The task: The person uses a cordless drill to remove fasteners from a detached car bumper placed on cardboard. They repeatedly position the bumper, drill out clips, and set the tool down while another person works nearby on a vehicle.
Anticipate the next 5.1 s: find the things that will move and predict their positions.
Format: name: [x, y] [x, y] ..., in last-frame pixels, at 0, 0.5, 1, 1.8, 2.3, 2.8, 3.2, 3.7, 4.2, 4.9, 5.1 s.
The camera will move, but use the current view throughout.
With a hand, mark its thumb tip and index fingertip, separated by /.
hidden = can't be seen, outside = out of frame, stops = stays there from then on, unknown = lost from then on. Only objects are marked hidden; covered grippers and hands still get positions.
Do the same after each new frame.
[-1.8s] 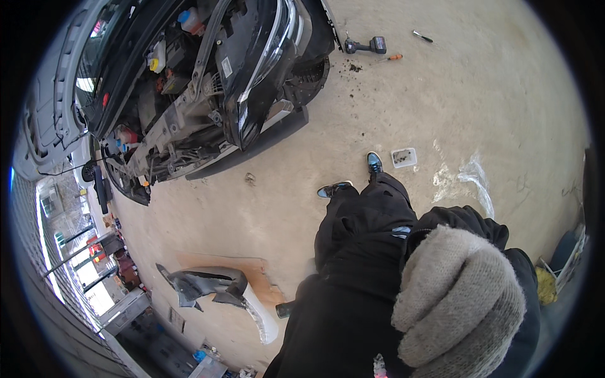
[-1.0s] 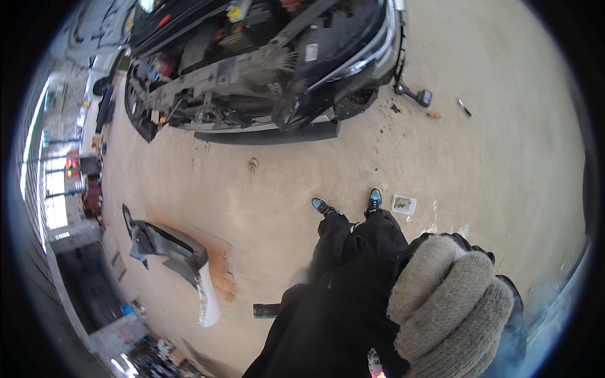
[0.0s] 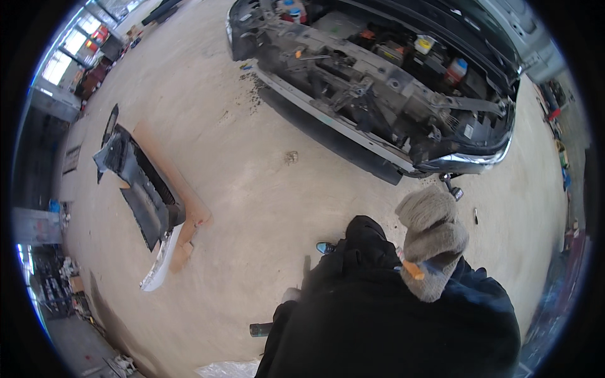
green cordless drill: [260, 330] hidden hidden [210, 283] [199, 226] [195, 180] [195, 152] [210, 137] [207, 142] [207, 151] [195, 153]
lit cigarette: [409, 266] [214, 188] [131, 110] [102, 104] [122, 69] [160, 103] [185, 99] hidden hidden hidden hidden
left hand: [305, 288]/[299, 294] [296, 301]/[295, 305] [272, 262]/[274, 267] [226, 226]/[229, 234] [217, 225]/[222, 231] [190, 171]/[191, 177] [219, 138]/[219, 141] [232, 129]/[233, 131] [228, 131]/[229, 132] [200, 144]/[201, 146] [183, 147]/[184, 150]
right hand: [403, 270]/[408, 261] [220, 193]/[217, 182] [121, 96]/[127, 94] [94, 100]/[95, 99] [127, 75]/[126, 74] [164, 103]/[163, 99] [188, 99]/[187, 97] [198, 62]/[197, 64] [187, 61]/[186, 64] [134, 55]/[135, 56] [116, 54]/[117, 54]

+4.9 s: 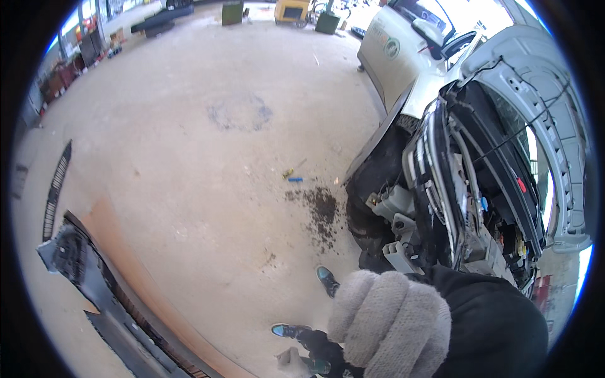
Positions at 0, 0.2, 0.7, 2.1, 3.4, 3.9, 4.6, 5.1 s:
green cordless drill: [319, 366] [305, 375] outside [235, 375] outside outside outside outside
left hand: [291, 349]/[291, 350] [270, 363]/[269, 364] outside outside outside outside outside outside

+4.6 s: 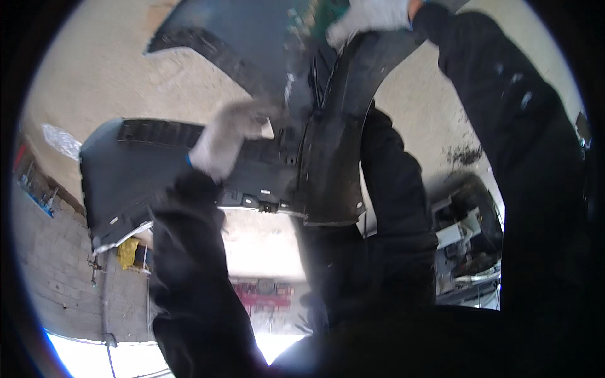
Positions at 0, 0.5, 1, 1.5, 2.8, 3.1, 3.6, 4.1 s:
green cordless drill: [310, 24] [289, 56] [289, 64] [286, 67] [394, 67] [417, 90] [378, 254] [313, 323]
left hand: [258, 136]/[278, 104] [272, 122]/[282, 117] [272, 134]/[284, 129] [276, 138]/[288, 131] [267, 129]/[266, 129] [251, 104]/[250, 107] [130, 130]/[125, 135] [128, 262]/[129, 253]
right hand: [340, 37]/[360, 23] [312, 66]/[331, 44] [310, 71]/[326, 50] [310, 73]/[321, 50] [371, 50]/[378, 51] [423, 88]/[402, 102] [380, 259]/[358, 259] [293, 326]/[295, 314]

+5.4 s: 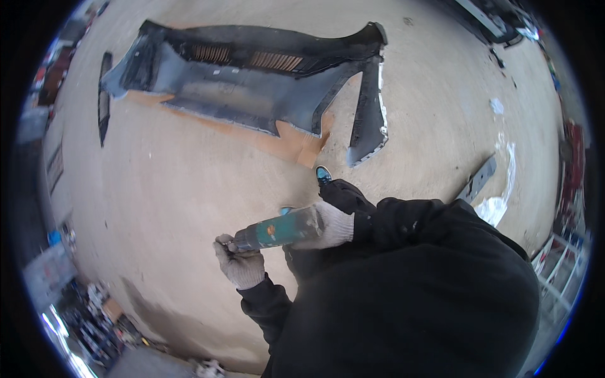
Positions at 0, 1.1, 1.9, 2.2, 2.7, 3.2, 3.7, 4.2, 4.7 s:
green cordless drill: [282, 231] [188, 215] hidden hidden [201, 187] [217, 156] [286, 108] [326, 105] [336, 99]
left hand: [213, 244]/[222, 241] [142, 149]/[139, 151] [162, 158]/[167, 164] [177, 143]/[180, 154] [170, 122]/[176, 124] [175, 97]/[187, 91] [277, 49]/[284, 55] [338, 79]/[342, 82] [350, 75]/[351, 74]
right hand: [297, 247]/[292, 230] [219, 242]/[204, 203] [344, 129]/[439, 7] [363, 149]/[446, 53] [312, 164]/[377, 69] [250, 173]/[248, 150] [265, 121]/[273, 112] [317, 113]/[327, 109] [327, 102]/[338, 103]

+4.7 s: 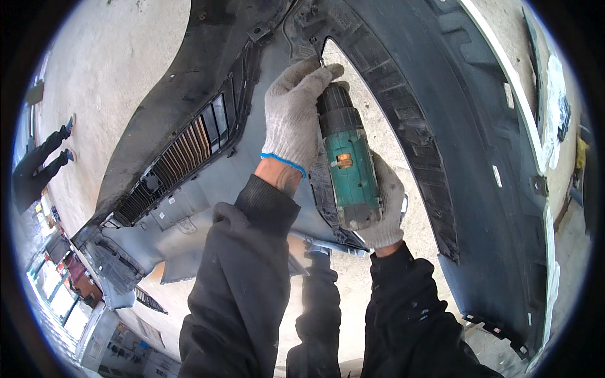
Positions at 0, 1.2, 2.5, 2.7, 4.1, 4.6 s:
green cordless drill: [348, 161] [313, 162] [309, 158] [308, 158] [313, 158] [316, 159]
detached car bumper: [260, 123] [260, 123] [260, 123] [285, 83] [283, 101] [283, 108]
left hand: [322, 72]/[318, 60] [314, 82]/[314, 66] outside outside outside outside
right hand: [338, 191]/[354, 150] [306, 182]/[335, 147] [313, 176]/[334, 147] [311, 173]/[334, 145] [310, 178]/[338, 150] [304, 187]/[333, 146]

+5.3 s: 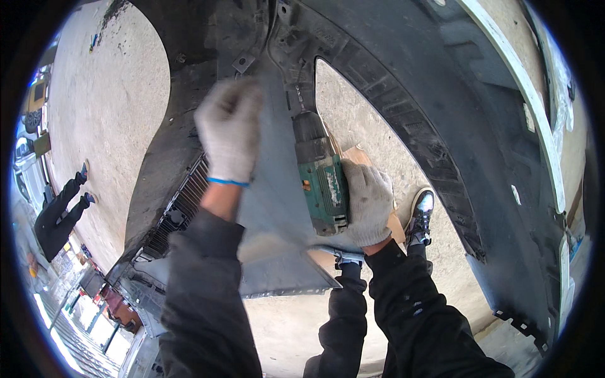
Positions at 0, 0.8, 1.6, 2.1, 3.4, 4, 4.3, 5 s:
green cordless drill: [321, 180] [319, 181] [321, 177] [321, 175] [317, 172] stops
left hand: [246, 83]/[248, 78] [302, 71]/[309, 76] [315, 75]/[315, 75] [313, 74]/[310, 73] [310, 85]/[310, 79] [310, 85]/[306, 76] stops
right hand: [318, 216]/[341, 164] [333, 195]/[344, 163] [335, 191]/[344, 162] stops

